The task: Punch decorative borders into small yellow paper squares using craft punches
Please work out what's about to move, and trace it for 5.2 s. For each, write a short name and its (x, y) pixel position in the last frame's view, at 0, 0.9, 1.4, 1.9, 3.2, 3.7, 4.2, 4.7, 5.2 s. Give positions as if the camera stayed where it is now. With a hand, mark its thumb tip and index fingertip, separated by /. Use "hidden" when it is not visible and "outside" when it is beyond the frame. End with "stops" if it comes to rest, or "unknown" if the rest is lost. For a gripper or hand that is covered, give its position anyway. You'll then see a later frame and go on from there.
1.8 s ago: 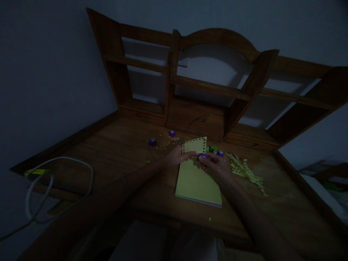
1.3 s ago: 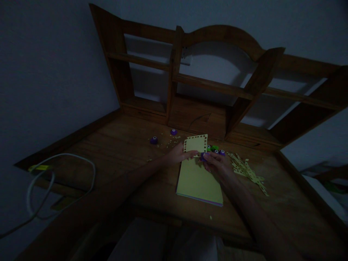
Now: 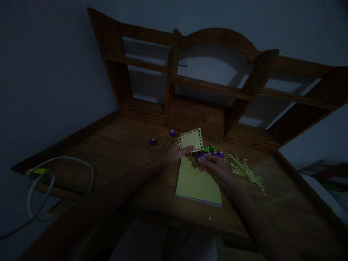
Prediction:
small yellow paper square with punched border: (191, 141) (191, 141) (192, 142) (191, 141) (200, 143) (197, 138) (187, 128) (203, 142) (206, 141)
purple craft punch: (201, 155) (217, 152) (222, 154) (215, 156) (213, 162) stops
left hand: (194, 147)/(191, 150) (194, 149)/(191, 151) (194, 149)/(191, 153) (194, 148)/(191, 153) (194, 146)/(195, 148) (192, 143)/(190, 145) (186, 137)/(186, 138) (193, 145)/(194, 150) (194, 146)/(193, 150)
right hand: (199, 160)/(199, 163) (220, 146)/(209, 150) (222, 147)/(213, 152) (209, 153)/(210, 154) (215, 150)/(213, 150) (227, 148)/(219, 146) (221, 150)/(217, 144) (201, 159)/(206, 140) (205, 155)/(216, 136)

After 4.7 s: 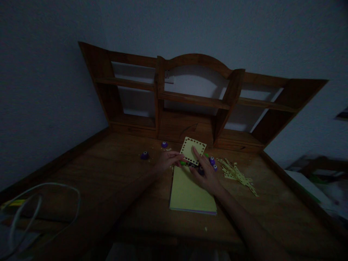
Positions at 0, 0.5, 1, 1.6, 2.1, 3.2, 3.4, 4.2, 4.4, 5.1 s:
small yellow paper square with punched border: (192, 151) (195, 150) (195, 154) (192, 156) (191, 158) (188, 152) (189, 157) (188, 160) (187, 161) (185, 168)
left hand: (184, 155)/(185, 159) (184, 156)/(184, 160) (189, 171)/(189, 172) (186, 160)/(185, 163) (187, 164)/(186, 162) (185, 159)/(186, 159) (185, 158)/(187, 155) (187, 163)/(187, 164) stops
right hand: (192, 168)/(195, 150) (196, 164)/(203, 145) (196, 164)/(207, 144) (194, 166)/(204, 145) (192, 168)/(204, 145) (194, 166)/(199, 146) (195, 165)/(196, 149) (193, 167)/(192, 154) (192, 167)/(190, 160) (191, 166)/(187, 170)

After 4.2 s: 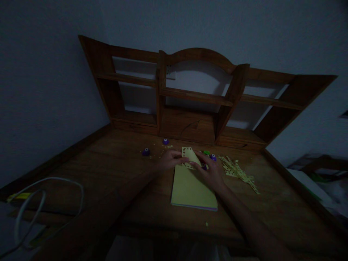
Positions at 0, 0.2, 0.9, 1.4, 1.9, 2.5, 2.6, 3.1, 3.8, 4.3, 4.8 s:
small yellow paper square with punched border: (190, 157) (189, 158) (187, 165) (186, 162) (185, 163) (182, 149) (178, 146) (179, 147) (187, 156) stops
purple craft punch: (203, 167) (203, 167) (203, 167) (203, 167) (203, 167) (203, 167) (203, 167) (202, 167) (198, 157) stops
left hand: (188, 160)/(189, 161) (189, 160)/(189, 161) (189, 158)/(189, 160) (188, 155)/(187, 156) (184, 150)/(184, 155) (182, 147)/(181, 149) (177, 144)/(176, 147) (179, 146)/(176, 144) (186, 153)/(185, 155) stops
right hand: (194, 163)/(194, 151) (194, 164)/(191, 157) (193, 163)/(188, 167) (193, 163)/(189, 166) (193, 162)/(189, 169) (204, 155)/(201, 158) (208, 154)/(206, 153) (201, 170)/(200, 166) (200, 160)/(200, 154) (200, 157)/(198, 154) (202, 156)/(201, 154)

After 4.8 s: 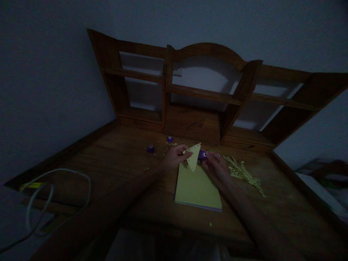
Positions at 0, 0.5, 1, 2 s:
small yellow paper square with punched border: (193, 155) (191, 155) (190, 157) (188, 164)
purple craft punch: (202, 155) (201, 156) (199, 157) (196, 163)
left hand: (192, 154)/(190, 154) (193, 155)/(192, 154) (193, 157)/(192, 157) (192, 161)/(190, 165)
right hand: (207, 155)/(206, 153) (206, 156)/(205, 156) (203, 157)/(203, 157) (199, 160)/(200, 161)

